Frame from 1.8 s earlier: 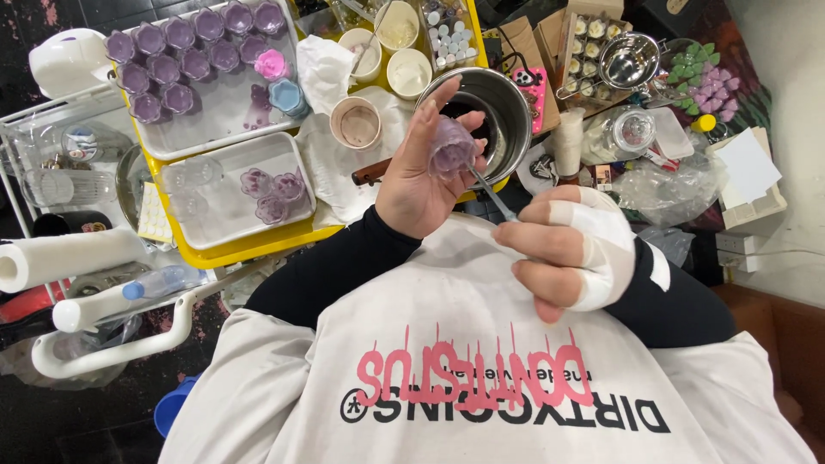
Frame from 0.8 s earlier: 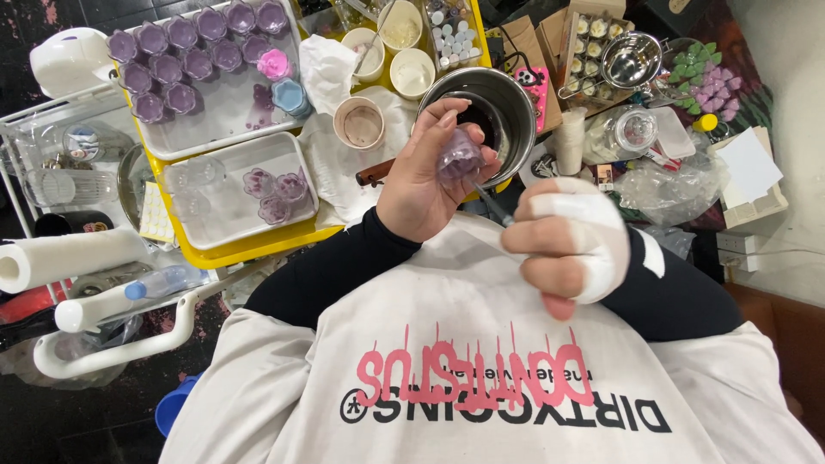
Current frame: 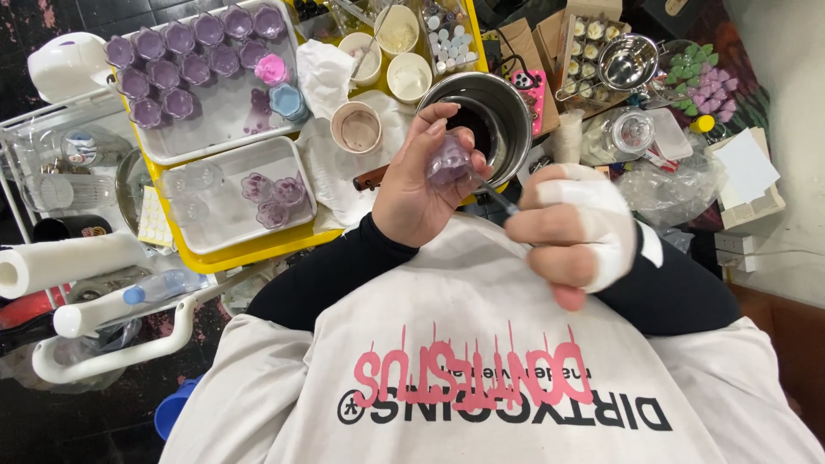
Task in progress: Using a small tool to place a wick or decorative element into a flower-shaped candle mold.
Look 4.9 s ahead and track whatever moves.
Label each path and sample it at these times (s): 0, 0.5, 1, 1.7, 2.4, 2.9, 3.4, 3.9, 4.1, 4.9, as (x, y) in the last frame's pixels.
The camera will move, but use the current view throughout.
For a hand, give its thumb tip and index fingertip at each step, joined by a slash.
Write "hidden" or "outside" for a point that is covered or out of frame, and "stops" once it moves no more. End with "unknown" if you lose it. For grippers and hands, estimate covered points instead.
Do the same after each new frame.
long thin metal spoon: (513, 210) (504, 216) (503, 223) (516, 207) (511, 236) (525, 216) (507, 201) (501, 216) (519, 223) (483, 226)
left hand: (436, 125)/(450, 110) (426, 126)/(439, 109) (423, 128)/(433, 109) (427, 133)/(437, 113) (421, 126)/(433, 114) (420, 126)/(432, 114) (421, 126)/(432, 114) (421, 129)/(432, 116) (421, 128)/(432, 116) (425, 127)/(434, 126)
right hand: (567, 322)/(537, 261) (570, 310)/(534, 256) (573, 322)/(535, 269) (595, 308)/(551, 257) (596, 342)/(547, 283) (608, 305)/(557, 257) (571, 296)/(534, 241) (567, 315)/(533, 260) (605, 312)/(552, 262) (523, 340)/(510, 278)

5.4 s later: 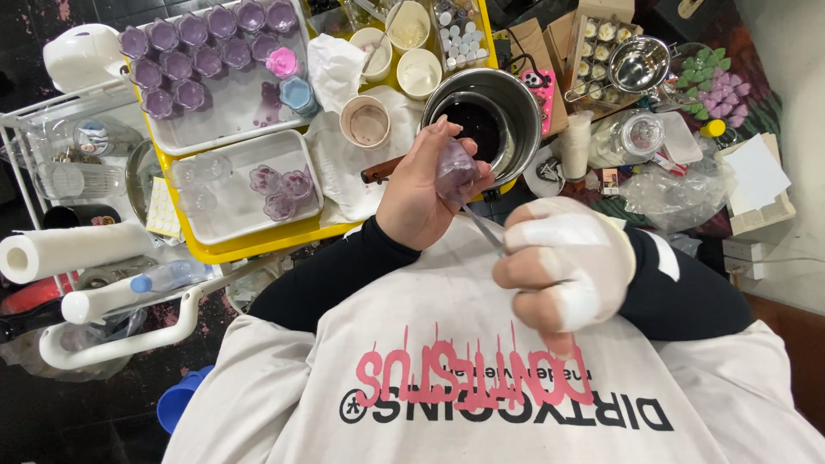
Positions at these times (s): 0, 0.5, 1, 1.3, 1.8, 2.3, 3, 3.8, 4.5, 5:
clear flower-shaped mold with purple wax: (455, 171) (461, 173) (462, 169) (465, 159) (464, 159) (462, 160) (469, 152) (471, 161) (464, 159) (461, 159)
long thin metal spoon: (496, 241) (509, 244) (529, 240) (548, 213) (520, 241) (517, 235) (528, 202) (517, 213) (498, 218) (514, 208)
left hand: (435, 124)/(453, 132) (440, 125)/(461, 135) (443, 130)/(465, 132) (445, 128)/(464, 109) (438, 120)/(469, 116) (413, 115)/(469, 122) (445, 121)/(479, 121) (454, 128)/(472, 128) (444, 126)/(466, 129) (444, 130)/(466, 132)
right hand: (544, 364)/(523, 298) (555, 371)/(536, 299) (619, 354)/(564, 291) (635, 327)/(583, 268) (594, 362)/(556, 292) (571, 350)/(546, 285) (565, 308)/(545, 253) (582, 314)/(547, 261) (540, 324)/(517, 265) (564, 307)/(533, 253)

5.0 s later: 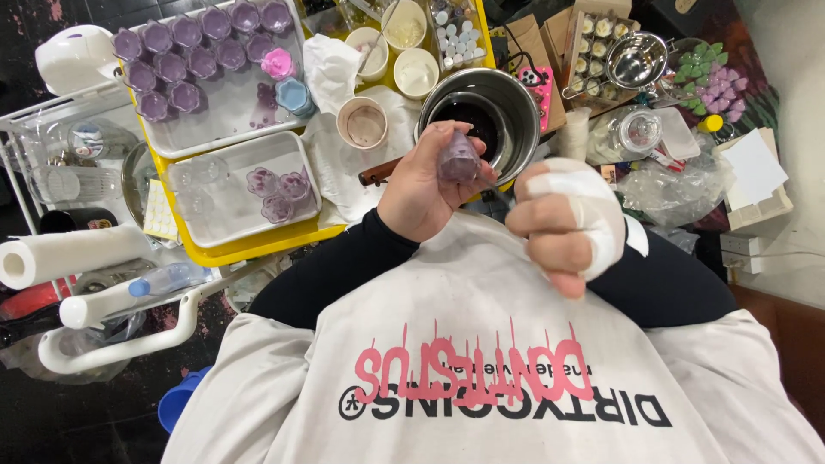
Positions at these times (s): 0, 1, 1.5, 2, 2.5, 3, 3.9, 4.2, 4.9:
clear flower-shaped mold with purple wax: (458, 157) (467, 159) (463, 158) (467, 159) (452, 143) (427, 132) (431, 133) (434, 139) (442, 151)
long thin metal spoon: (511, 205) (511, 199) (506, 211) (511, 211) (531, 201) (555, 195) (527, 202) (547, 201) (494, 207)
left hand: (441, 128)/(463, 130) (449, 127)/(470, 129) (447, 125)/(467, 129) (451, 128)/(472, 131) (423, 116)/(446, 112) (394, 118)/(412, 106) (393, 118)/(413, 116) (402, 111)/(427, 108) (416, 118)/(440, 122)
right hand: (561, 304)/(531, 250) (564, 290)/(538, 243) (545, 212)/(526, 222) (573, 280)/(549, 246) (596, 272)/(567, 239) (636, 236)/(607, 203) (564, 268)/(558, 237) (602, 271)/(598, 232) (524, 271)/(513, 245)

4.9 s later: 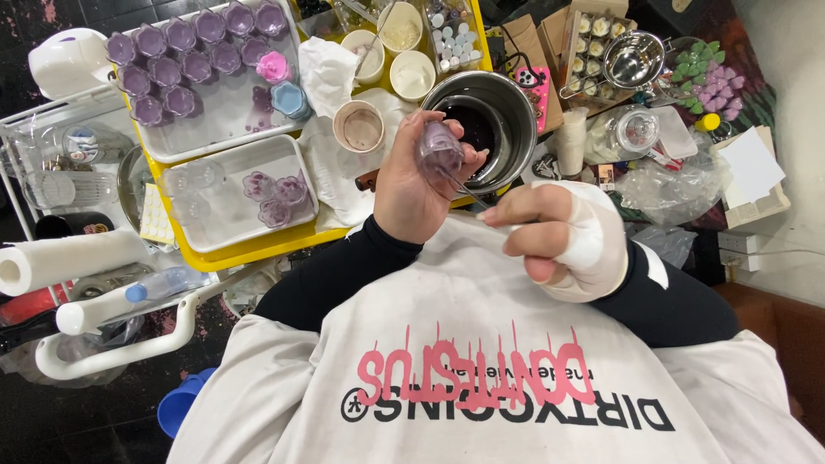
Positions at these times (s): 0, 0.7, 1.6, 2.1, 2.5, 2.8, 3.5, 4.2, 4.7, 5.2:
long thin metal spoon: (491, 208) (523, 209) (508, 205) (506, 212) (509, 212) (492, 206) (522, 195) (512, 189) (490, 208) (504, 195)
right hand: (522, 271)/(510, 245) (553, 265)/(539, 228) (537, 269)/(527, 230) (544, 280)/(533, 241) (552, 278)/(542, 242) (512, 280)/(513, 239) (565, 239)/(552, 211) (520, 263)/(528, 225) (495, 294)/(510, 257) (502, 276)/(521, 238)

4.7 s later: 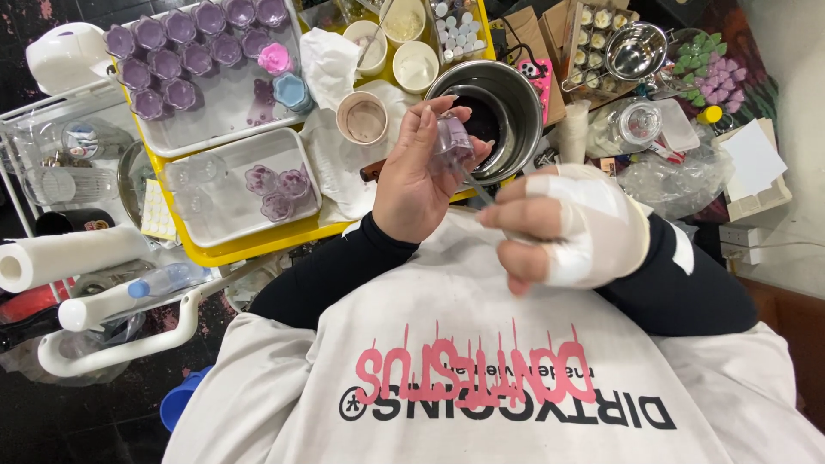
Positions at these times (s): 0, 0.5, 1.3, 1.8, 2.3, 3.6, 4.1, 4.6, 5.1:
clear flower-shaped mold with purple wax: (451, 142) (452, 142) (474, 104) (442, 96) (410, 130) (391, 158) (392, 162) stops
long thin metal spoon: (490, 202) (504, 189) (522, 164) (520, 144) (511, 123) (530, 125) stops
left hand: (419, 115)/(445, 103) (416, 112)/(446, 105) (454, 77)/(474, 68) (409, 71)/(431, 57) (348, 106)/(396, 84) (327, 138)/(377, 113) (329, 141)/(377, 119) stops
right hand: (495, 290)/(511, 252) (502, 271)/(522, 233) (523, 232)/(536, 209) (545, 157)/(538, 158) (515, 130)/(515, 134) (578, 109)/(571, 93) stops

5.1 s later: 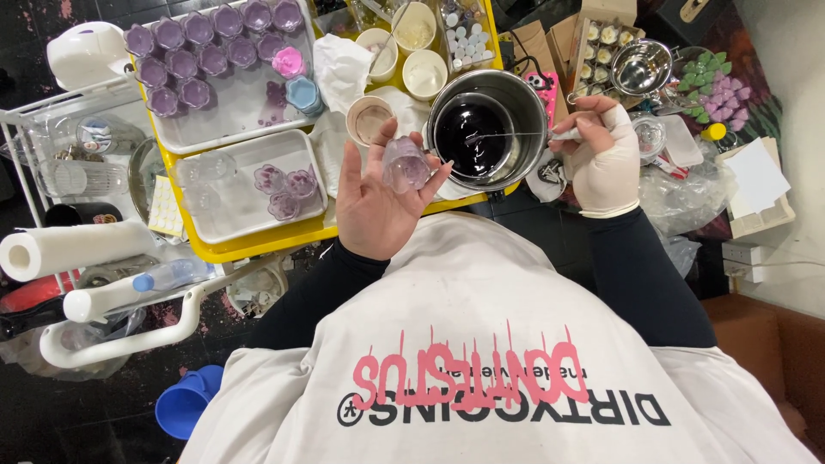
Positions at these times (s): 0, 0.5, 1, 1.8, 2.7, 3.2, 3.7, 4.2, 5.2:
clear flower-shaped mold with purple wax: (405, 165) (406, 165) (404, 164) (406, 165) (408, 163) (411, 165) (418, 158) (447, 135) (454, 140)
long thin metal spoon: (540, 134) (538, 126) (537, 129) (541, 133) (544, 135) (568, 132) (613, 118) (638, 181) (522, 212)
left hand: (346, 144)/(391, 122) (348, 143)/(394, 123) (347, 144)/(392, 121) (351, 142)/(395, 122) (353, 142)/(395, 122) (386, 155)/(397, 122) (385, 145)/(407, 122) (405, 113)/(450, 95) (412, 117)/(453, 97)
right hand: (584, 120)/(580, 102) (576, 113)/(572, 96) (567, 114)/(561, 100) (586, 118)/(580, 103) (588, 117)/(586, 103) (611, 105)/(610, 84) (682, 87)/(681, 77) (758, 223)/(720, 188) (527, 301)/(532, 255)

